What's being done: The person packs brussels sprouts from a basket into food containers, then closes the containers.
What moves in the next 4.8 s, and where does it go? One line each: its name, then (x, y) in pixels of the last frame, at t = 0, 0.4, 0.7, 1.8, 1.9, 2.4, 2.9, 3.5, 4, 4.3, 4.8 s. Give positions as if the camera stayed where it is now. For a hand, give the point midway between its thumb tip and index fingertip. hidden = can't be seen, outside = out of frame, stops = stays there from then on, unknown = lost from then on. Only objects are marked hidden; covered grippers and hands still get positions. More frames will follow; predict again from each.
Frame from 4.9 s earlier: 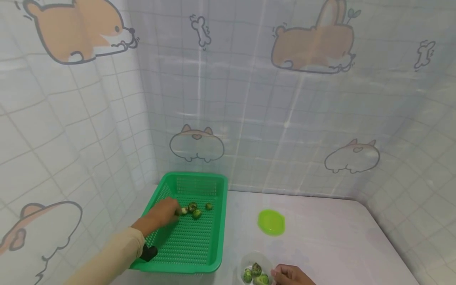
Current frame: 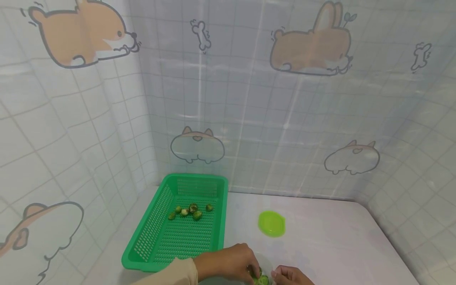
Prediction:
left hand: outside outside outside (253, 281) (253, 277) (245, 255) (223, 229) (203, 215) (196, 213) (195, 213) (192, 219)

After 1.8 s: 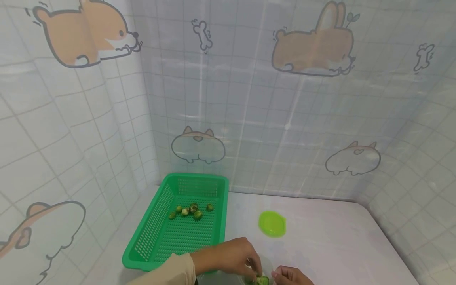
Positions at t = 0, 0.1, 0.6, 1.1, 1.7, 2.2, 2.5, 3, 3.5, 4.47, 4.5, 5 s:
large green brussels sprout: (198, 215) (198, 215) (198, 215) (198, 215) (198, 215) (198, 215) (198, 215) (199, 212) (198, 212) (204, 215) (205, 215) (208, 218)
left hand: (253, 281) (253, 278) (246, 255) (224, 229) (204, 215) (197, 213) (195, 213) (192, 219) (192, 219) (199, 218) stops

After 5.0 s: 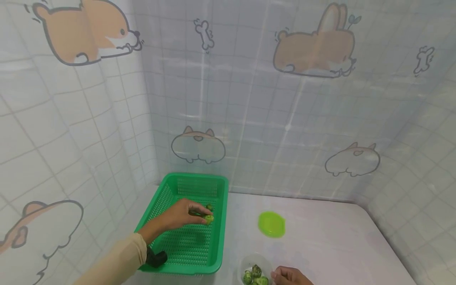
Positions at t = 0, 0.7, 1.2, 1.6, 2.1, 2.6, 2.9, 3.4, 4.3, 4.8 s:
large green brussels sprout: (209, 219) (228, 234) (245, 254) (254, 264) (256, 272) (256, 277) (256, 279) (256, 278) (257, 282) (257, 282)
left hand: (202, 220) (221, 235) (239, 256) (248, 267) (252, 276) outside outside outside (249, 263) (230, 242)

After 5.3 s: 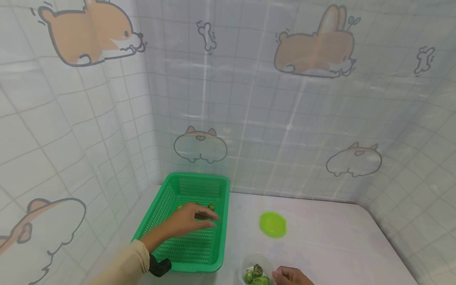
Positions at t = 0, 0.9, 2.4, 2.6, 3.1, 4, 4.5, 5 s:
small oblong brussels sprout: hidden hidden hidden (177, 211) (180, 211) (205, 214) (219, 224) (232, 235)
left hand: (209, 224) (181, 211) (168, 216) (168, 216) (174, 215) (199, 215) (213, 224) (224, 237)

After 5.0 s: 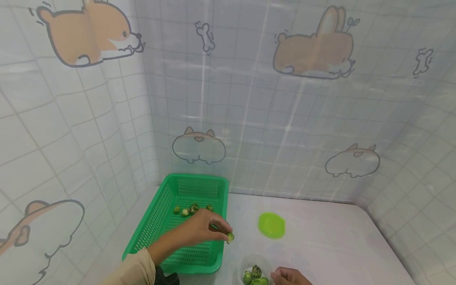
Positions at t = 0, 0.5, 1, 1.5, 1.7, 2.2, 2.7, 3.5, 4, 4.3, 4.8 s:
small oblong brussels sprout: (230, 237) (247, 252) (253, 261) (252, 264) (251, 266) stops
left hand: (223, 238) (242, 256) (249, 265) (248, 272) (246, 274) (248, 272) (248, 258) (199, 217) (186, 211) (183, 209) (181, 211)

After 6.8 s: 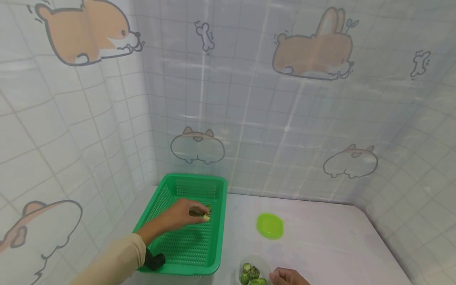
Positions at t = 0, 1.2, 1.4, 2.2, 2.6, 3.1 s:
pale brussels sprout: (206, 218) (236, 247) (242, 255) (248, 279) stops
left hand: (201, 220) (231, 250) (237, 259) (246, 284) stops

